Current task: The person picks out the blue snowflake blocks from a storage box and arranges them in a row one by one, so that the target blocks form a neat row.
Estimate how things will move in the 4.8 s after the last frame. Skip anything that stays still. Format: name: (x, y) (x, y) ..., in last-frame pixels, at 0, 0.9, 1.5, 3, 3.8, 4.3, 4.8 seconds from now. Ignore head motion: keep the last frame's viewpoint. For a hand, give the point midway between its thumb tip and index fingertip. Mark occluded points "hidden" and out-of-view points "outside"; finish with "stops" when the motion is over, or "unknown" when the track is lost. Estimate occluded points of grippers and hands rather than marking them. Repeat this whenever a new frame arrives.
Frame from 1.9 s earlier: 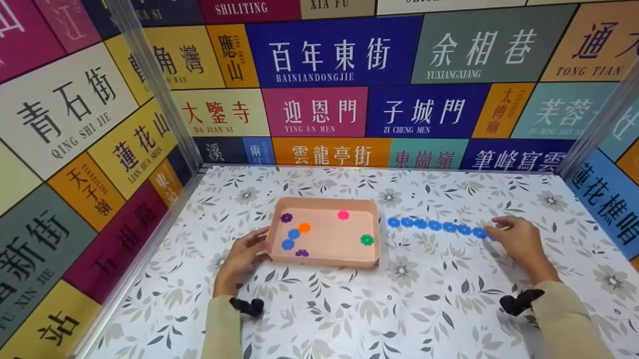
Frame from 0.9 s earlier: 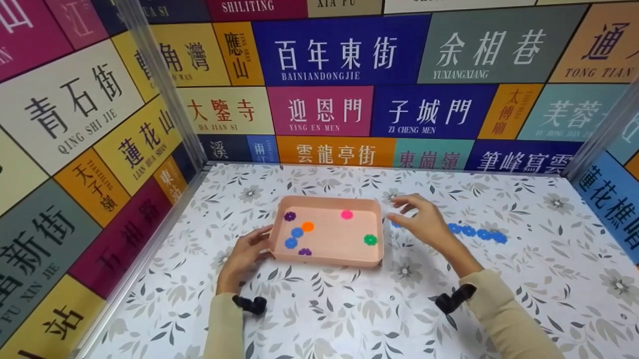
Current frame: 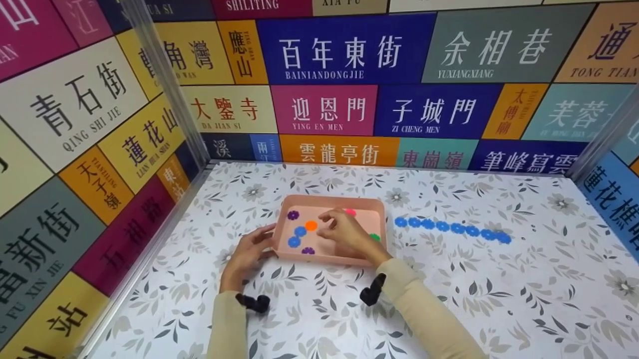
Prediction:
blue snowflake block: (300, 231) (300, 231) (299, 231) (299, 230) (312, 224) (342, 227) (392, 213)
right hand: (325, 220) (307, 224) (303, 226) (303, 227) (318, 221) (347, 222) (396, 210)

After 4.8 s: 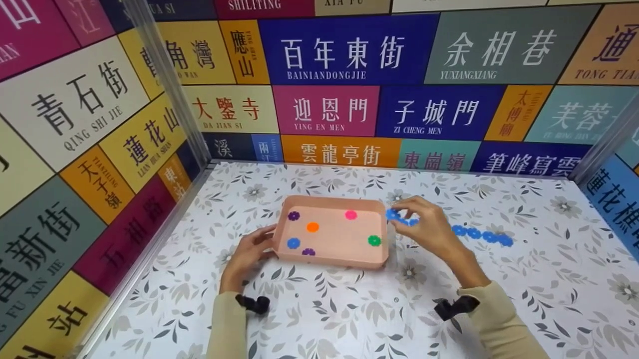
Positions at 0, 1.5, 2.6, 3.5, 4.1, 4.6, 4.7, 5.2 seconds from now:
blue snowflake block: (393, 214) (519, 224) (521, 241) stops
right hand: (398, 212) (524, 220) (526, 235) (478, 196) (414, 203) (357, 215) (349, 215) (315, 226)

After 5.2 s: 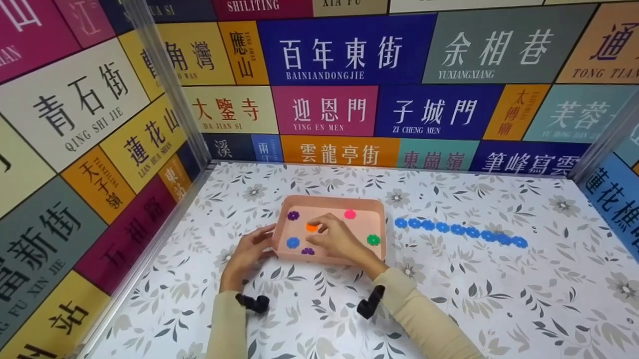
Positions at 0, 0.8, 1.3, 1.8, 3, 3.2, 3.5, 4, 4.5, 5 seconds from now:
blue snowflake block: (293, 242) (293, 242) (292, 242) (293, 242) (312, 231) (322, 225) (338, 215) (368, 207) (413, 208) (463, 211)
right hand: (314, 225) (298, 235) (297, 238) (298, 239) (316, 229) (326, 224) (344, 214) (375, 204) (419, 204) (468, 208)

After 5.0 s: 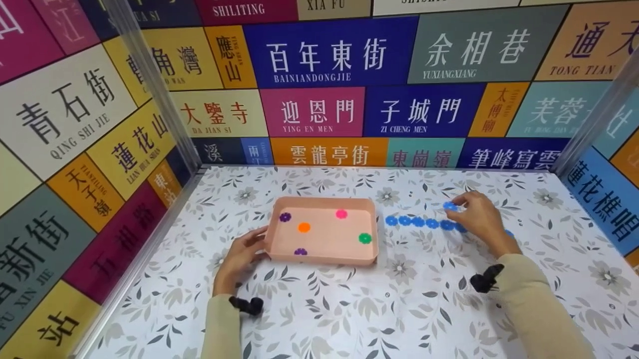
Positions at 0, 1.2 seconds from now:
blue snowflake block: (450, 206) (522, 233)
right hand: (455, 204) (527, 229)

